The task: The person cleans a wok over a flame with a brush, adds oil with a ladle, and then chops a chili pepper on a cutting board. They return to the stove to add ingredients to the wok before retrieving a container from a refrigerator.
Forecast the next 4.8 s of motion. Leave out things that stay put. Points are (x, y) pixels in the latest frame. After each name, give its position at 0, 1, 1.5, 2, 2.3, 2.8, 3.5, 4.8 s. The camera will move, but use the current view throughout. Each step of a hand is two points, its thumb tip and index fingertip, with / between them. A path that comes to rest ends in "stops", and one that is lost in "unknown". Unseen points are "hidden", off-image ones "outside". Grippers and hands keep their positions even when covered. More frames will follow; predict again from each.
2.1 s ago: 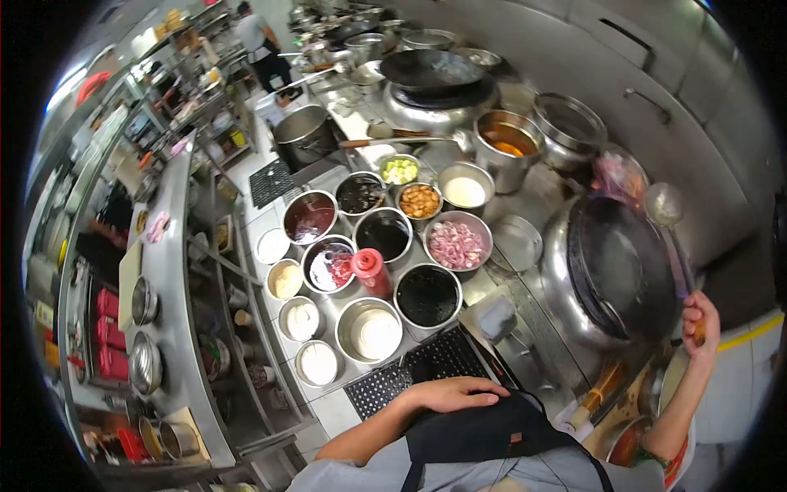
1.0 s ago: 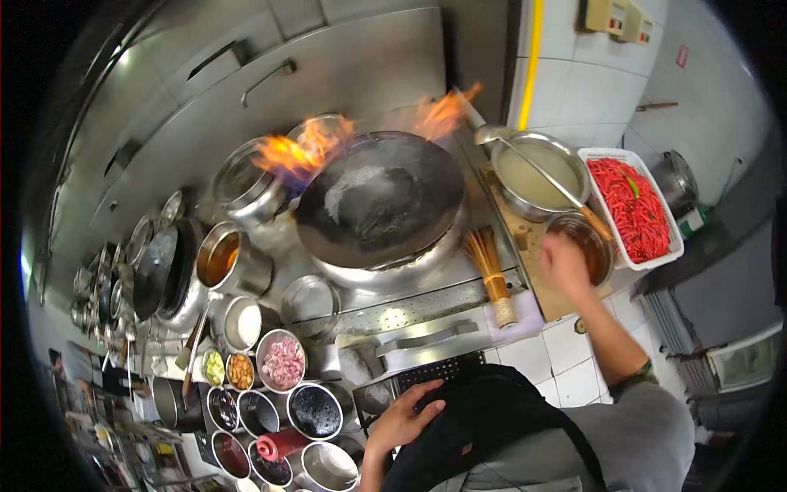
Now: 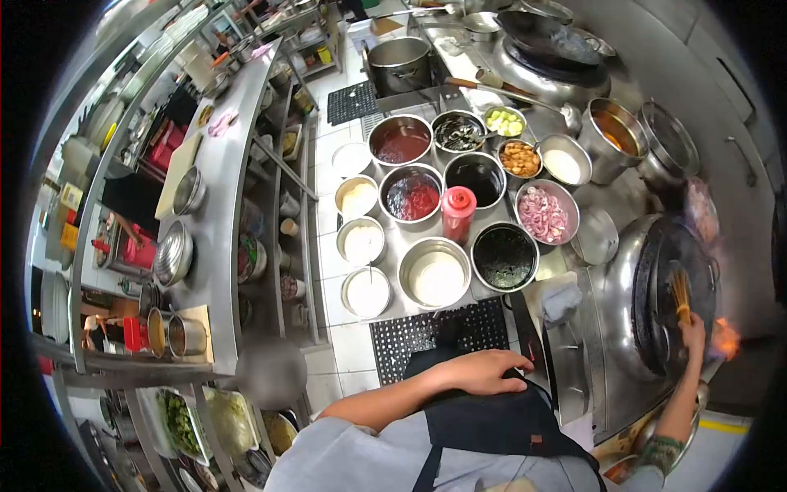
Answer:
bamboo wok brush: (682, 303) (701, 315) (694, 284) (698, 295) (704, 331) (699, 360) (666, 435) (621, 420)
large black wok: (684, 295) (684, 295) (684, 295) (684, 295) (684, 295) (680, 303) (707, 290) (678, 301)
left hand: (522, 389)/(529, 368) (530, 379)/(540, 357) (547, 362)/(556, 343) (654, 381)/(669, 367) (660, 366)/(669, 356) (659, 371)/(657, 353) (713, 337)/(709, 317) (654, 370)/(660, 360)
right hand: (685, 328)/(693, 316) (698, 339)/(700, 336) (685, 313)/(693, 302) (692, 322)/(695, 314) (701, 354)/(703, 346) (704, 382)/(704, 372) (636, 467)/(653, 461) (511, 363)/(520, 344)

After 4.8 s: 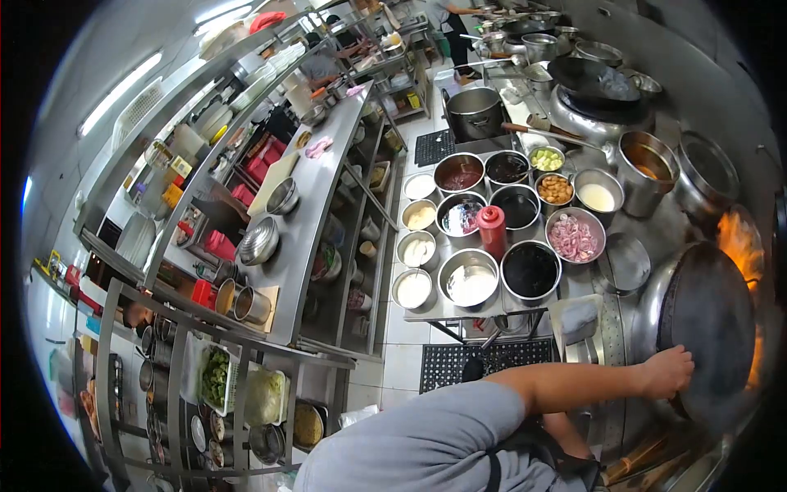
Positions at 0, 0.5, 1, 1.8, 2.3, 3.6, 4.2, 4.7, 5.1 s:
left hand: (669, 395)/(676, 385) (422, 373)/(426, 356) (307, 344)/(308, 336) (296, 260)/(297, 255) (306, 203)/(307, 202) (378, 138)/(378, 138) (386, 164)/(381, 165) (378, 179)/(377, 178) (381, 173)/(380, 173)
right hand: (532, 382)/(545, 366) (526, 396)/(545, 384) (345, 351)/(355, 341) (320, 180)/(321, 171) (318, 158)/(322, 154) (413, 150)/(420, 152) (427, 166)/(442, 163) (433, 166)/(445, 163) (434, 165)/(445, 162)

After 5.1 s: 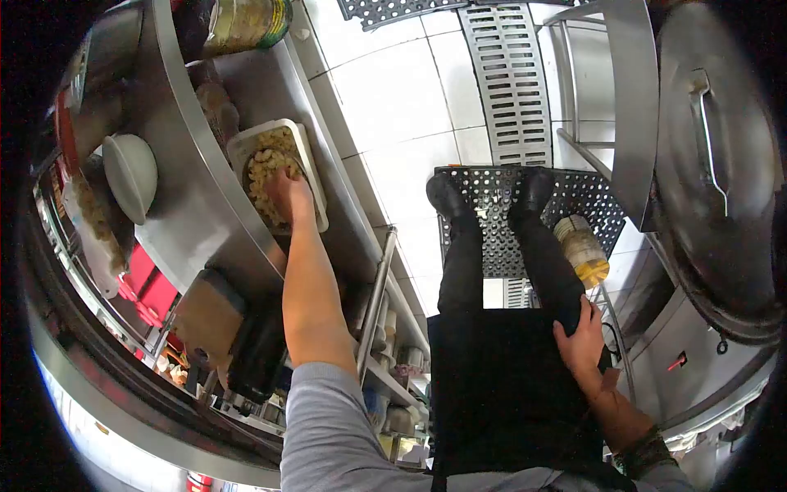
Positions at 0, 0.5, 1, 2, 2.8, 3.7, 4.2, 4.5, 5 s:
left hand: (292, 174)/(284, 169) (281, 207)/(276, 209) (299, 178)/(291, 175) (286, 168)/(277, 164) (279, 189)/(271, 195) (270, 168)/(268, 171) (275, 165)/(268, 170) (274, 182)/(267, 190) (472, 413)/(481, 407)

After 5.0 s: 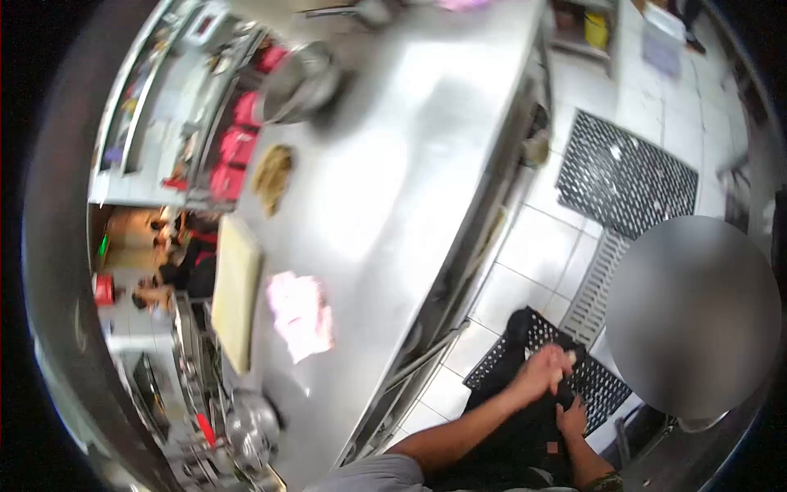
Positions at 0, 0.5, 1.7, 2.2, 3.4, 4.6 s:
perforated steel skimmer: hidden (197, 465) (218, 468) (234, 450) hidden (198, 350)
handful of peeled garlic cloves: (566, 364) (280, 472) outside outside hidden (227, 372)
left hand: (564, 357)/(563, 363) (298, 451)/(308, 446) outside outside (240, 325)/(243, 324) (235, 356)/(238, 353)
right hand: (558, 408)/(579, 397) (432, 431)/(438, 410) (202, 432)/(202, 433) (217, 411)/(217, 414) (200, 328)/(214, 325) (234, 323)/(243, 318)

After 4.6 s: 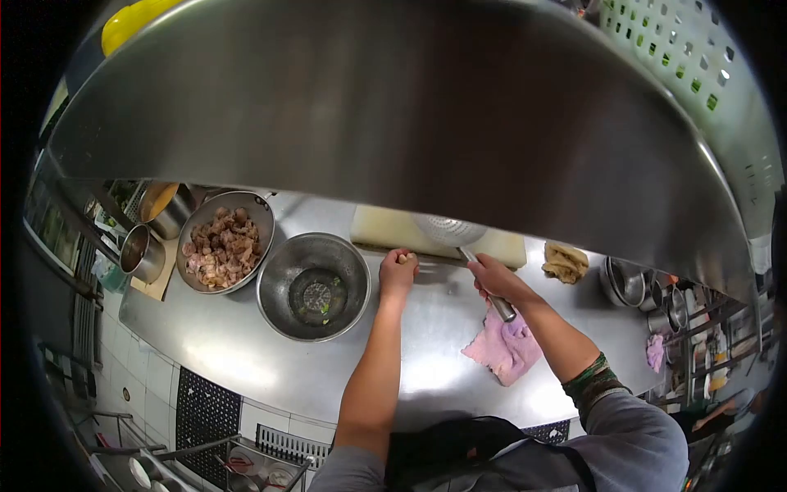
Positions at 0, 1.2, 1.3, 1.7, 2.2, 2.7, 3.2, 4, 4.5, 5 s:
perforated steel skimmer: (451, 230) (494, 304) (436, 231) (453, 202) (517, 298) (441, 187) (456, 210) (441, 193) (451, 188) (486, 240)
handful of peeled garlic cloves: (403, 258) hidden hidden (441, 228) (441, 228) (441, 228) (413, 219) (423, 224) (430, 228) (430, 228)
left hand: (414, 256)/(411, 253) (403, 258)/(402, 255) (402, 264)/(400, 260) (402, 247)/(400, 244) (417, 248)/(412, 241) (399, 263)/(391, 257) (417, 232)/(416, 223) (400, 259)/(390, 252) (405, 257)/(399, 251) (394, 224)/(399, 221)
right hand: (473, 265)/(473, 270) (460, 268)/(467, 281) (459, 261)/(464, 271) (479, 246)/(477, 255) (486, 251)/(487, 259) (471, 250)/(471, 256) (477, 243)/(478, 253) (469, 256)/(469, 260) (474, 251)/(475, 258) (488, 252)/(486, 249)

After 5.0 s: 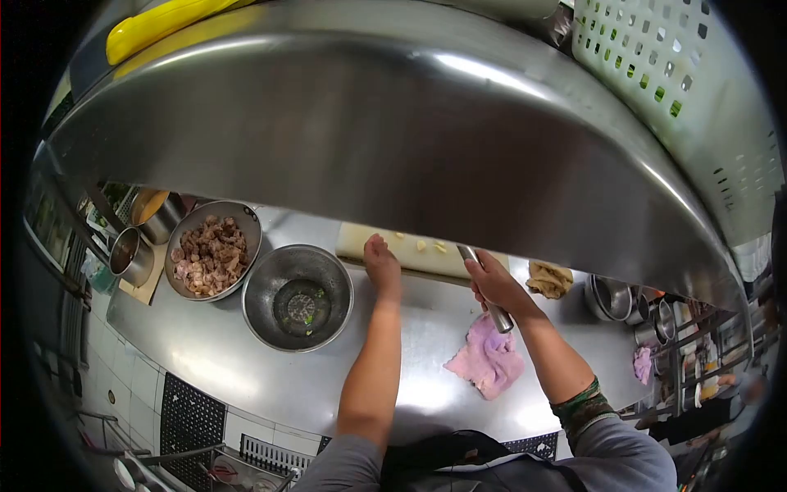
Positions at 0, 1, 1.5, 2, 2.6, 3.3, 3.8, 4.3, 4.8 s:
perforated steel skimmer: (469, 256) (510, 308) hidden hidden (560, 344) (539, 320) (473, 243) (454, 220) hidden
handful of peeled garlic cloves: (423, 245) hidden hidden hidden hidden hidden (440, 363) (418, 364) (419, 381)
left hand: (379, 238)/(383, 236) (404, 233)/(397, 224) unknown
right hand: (470, 267)/(468, 265) (479, 265)/(480, 275) (554, 266)/(544, 268) (559, 283)/(551, 285) (555, 294)/(553, 297) (537, 334)/(539, 309) (535, 291)/(524, 254) (515, 247)/(507, 224) (500, 259)/(502, 252)

